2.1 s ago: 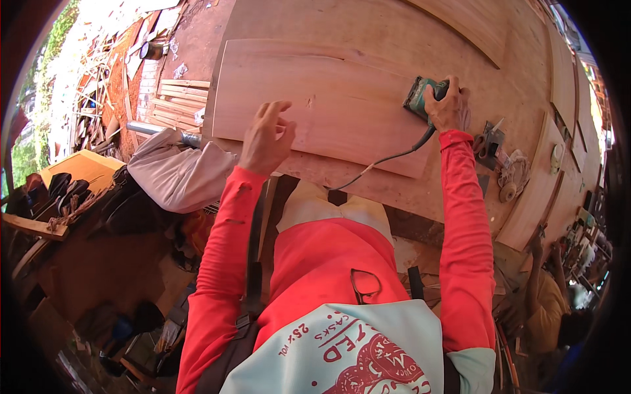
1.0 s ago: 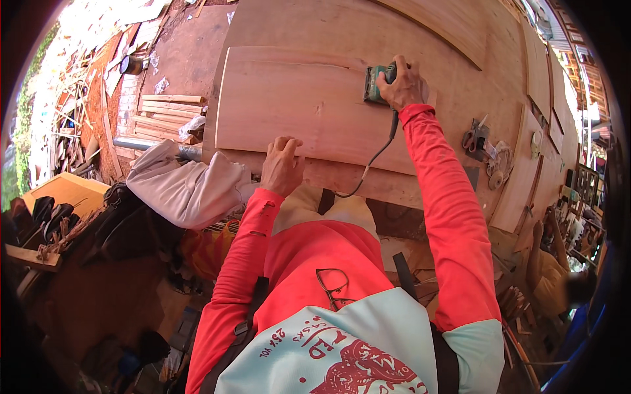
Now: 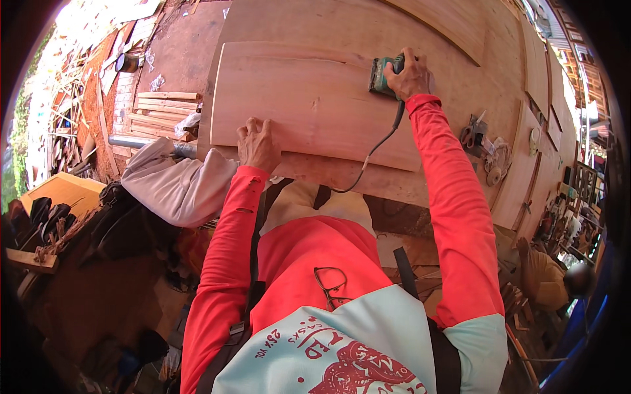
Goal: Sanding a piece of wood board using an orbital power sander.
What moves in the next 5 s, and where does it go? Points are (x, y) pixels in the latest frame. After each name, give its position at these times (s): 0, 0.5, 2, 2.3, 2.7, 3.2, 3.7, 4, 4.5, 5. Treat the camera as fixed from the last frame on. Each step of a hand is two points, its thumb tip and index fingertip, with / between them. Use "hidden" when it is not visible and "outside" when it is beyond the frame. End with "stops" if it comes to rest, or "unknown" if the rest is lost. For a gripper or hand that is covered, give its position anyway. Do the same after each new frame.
green orbital power sander: (385, 75) (377, 69) (453, 102) (466, 127) (460, 128) (414, 99) (457, 117) (455, 123) (408, 88) (386, 73)
right hand: (388, 66)/(403, 54) (380, 59)/(394, 46) (472, 111)/(460, 105) (470, 152)/(463, 144) (484, 141)/(472, 130) (433, 94)/(439, 86) (479, 128)/(465, 119) (481, 130)/(467, 118) (415, 75)/(431, 66) (388, 60)/(406, 49)

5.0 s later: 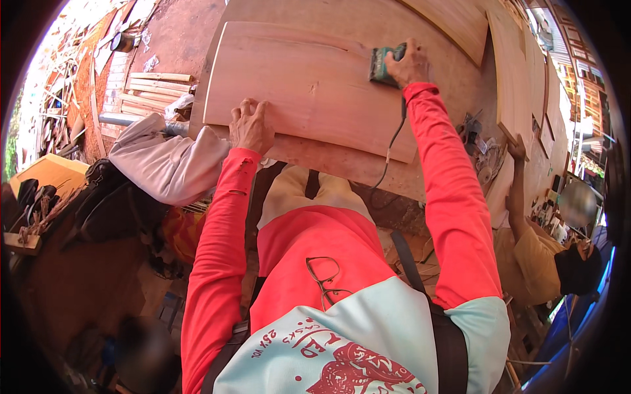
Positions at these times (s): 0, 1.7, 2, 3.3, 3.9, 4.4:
green orbital power sander: (385, 65) (378, 74) (393, 74) (422, 76) (403, 70) (385, 69)
left hand: (265, 127)/(264, 103) (381, 74)/(381, 51) (389, 79)/(390, 61) (424, 83)/(426, 66) (400, 73)/(404, 52) (384, 53)/(386, 36)
right hand: (389, 52)/(407, 43) (396, 101)/(407, 93) (389, 59)/(397, 51) (429, 66)/(430, 61) (405, 50)/(407, 46) (383, 46)/(385, 41)

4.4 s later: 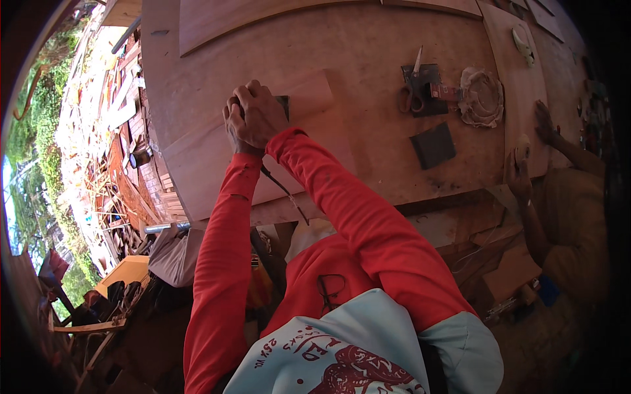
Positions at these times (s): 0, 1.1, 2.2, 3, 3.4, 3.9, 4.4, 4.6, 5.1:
green orbital power sander: (264, 109) (244, 105) (290, 108) (256, 115) (288, 101) (287, 112) (252, 125) (247, 119) (232, 126)
left hand: (258, 93)/(245, 77) (247, 105)/(236, 92) (291, 103)/(279, 83) (256, 116)/(244, 89) (282, 106)/(282, 73) (279, 120)/(284, 87) (253, 123)/(238, 99) (245, 117)/(224, 99) (231, 121)/(205, 111)
right hand: (234, 102)/(238, 91) (220, 101)/(223, 91) (257, 105)/(273, 83) (365, 162)/(364, 158) (355, 171)/(355, 162) (325, 193)/(331, 169) (336, 193)/(340, 180) stops

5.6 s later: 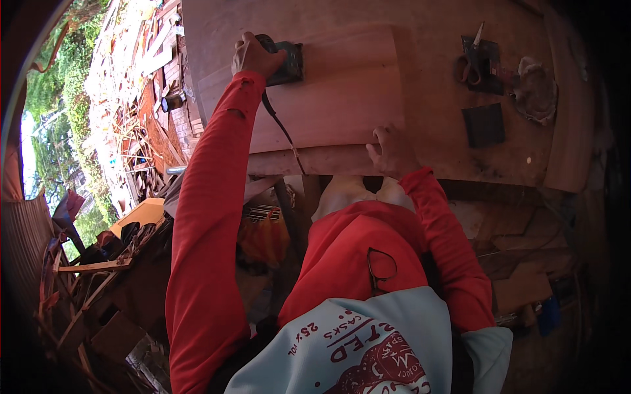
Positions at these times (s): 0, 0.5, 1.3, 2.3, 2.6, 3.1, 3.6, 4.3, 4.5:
green orbital power sander: (283, 61) (256, 99) (295, 71) (341, 58) (348, 58) (357, 45) (367, 52) (359, 51) (345, 63)
left hand: (283, 54)/(253, 42) (253, 103)/(225, 95) (294, 62)/(265, 47) (343, 51)/(312, 27) (350, 50)/(319, 24) (361, 40)/(327, 16) (368, 42)/(339, 15) (361, 46)/(331, 20) (343, 59)/(313, 36)
right hand: (370, 146)/(376, 135) (304, 77)/(296, 59) (375, 146)/(380, 141) (381, 145)/(387, 133) (380, 145)/(385, 134) (380, 142)/(387, 135) (379, 143)/(385, 134) (391, 123)/(395, 111) (396, 69)/(396, 48)

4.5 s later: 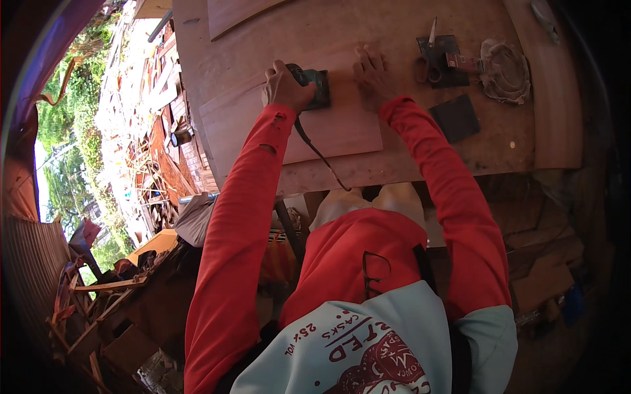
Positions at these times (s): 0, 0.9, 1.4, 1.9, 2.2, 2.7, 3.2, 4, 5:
green orbital power sander: (312, 88) (346, 70) (350, 74) (345, 73) (344, 49) (343, 50) (349, 49) (309, 76) (344, 68)
left hand: (308, 84)/(280, 69) (346, 63)/(318, 42) (352, 63)/(322, 40) (345, 64)/(316, 38) (345, 42)/(314, 21) (345, 42)/(316, 18) (352, 44)/(323, 21) (307, 70)/(281, 50) (343, 64)/(347, 35)
right hand: (360, 84)/(356, 64) (355, 161)/(361, 154) (353, 161)/(359, 151) (354, 161)/(359, 151) (353, 160)/(359, 151) (356, 160)/(360, 151) (358, 159)/(362, 151) (362, 158)/(366, 151) (361, 153)/(368, 151)

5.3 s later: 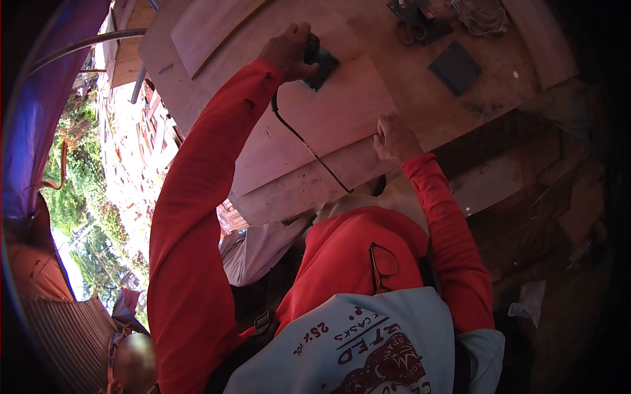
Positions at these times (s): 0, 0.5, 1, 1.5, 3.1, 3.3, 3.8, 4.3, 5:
green orbital power sander: (318, 64) (337, 53) (391, 49) (298, 92) (225, 161) (225, 153) (229, 163) (218, 142) (223, 133)
left hand: (313, 63)/(306, 34) (332, 52)/(328, 23) (386, 55)/(377, 24) (298, 95)/(277, 74) (225, 159)/(207, 160) (226, 155)/(207, 155) (230, 165)/(212, 164) (214, 141)/(195, 139) (218, 132)/(198, 128)
right hand: (377, 134)/(384, 131) (373, 144)/(380, 136) (373, 137)/(381, 131) (375, 135)/(383, 130) (264, 122)/(254, 111) (245, 127)/(232, 118) (239, 138)/(231, 133) (349, 129)/(335, 109) (383, 126)/(362, 88)

